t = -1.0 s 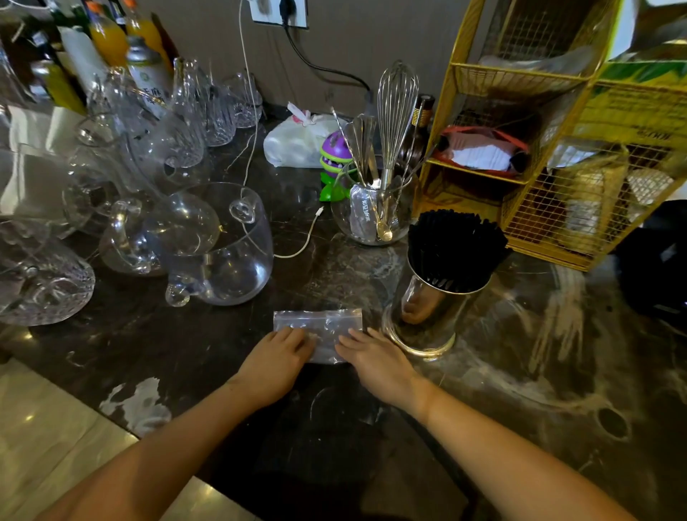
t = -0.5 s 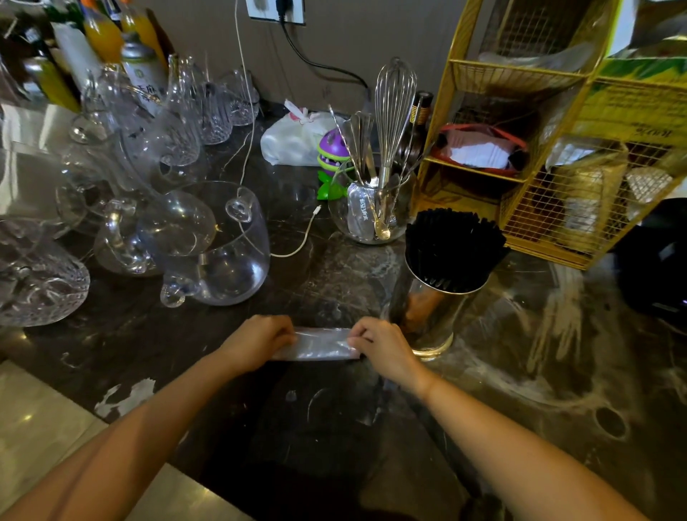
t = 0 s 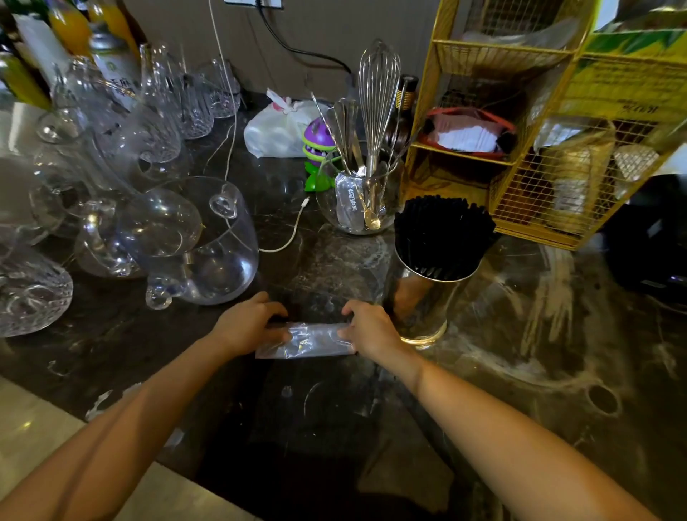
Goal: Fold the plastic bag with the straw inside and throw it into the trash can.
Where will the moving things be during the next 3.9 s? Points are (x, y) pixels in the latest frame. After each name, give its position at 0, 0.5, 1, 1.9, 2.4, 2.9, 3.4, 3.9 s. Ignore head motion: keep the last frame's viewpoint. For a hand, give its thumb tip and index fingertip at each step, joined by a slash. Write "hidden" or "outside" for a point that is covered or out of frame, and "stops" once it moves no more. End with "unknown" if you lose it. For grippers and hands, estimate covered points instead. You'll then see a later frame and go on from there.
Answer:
clear plastic bag with straw: (307, 341) (311, 344) (438, 381) outside outside outside outside hidden
left hand: (289, 332)/(288, 308) (291, 334)/(297, 326) (407, 365)/(405, 363) outside outside outside outside outside
right hand: (337, 326)/(341, 307) (342, 338)/(342, 335) (468, 381)/(476, 388) outside outside outside outside outside

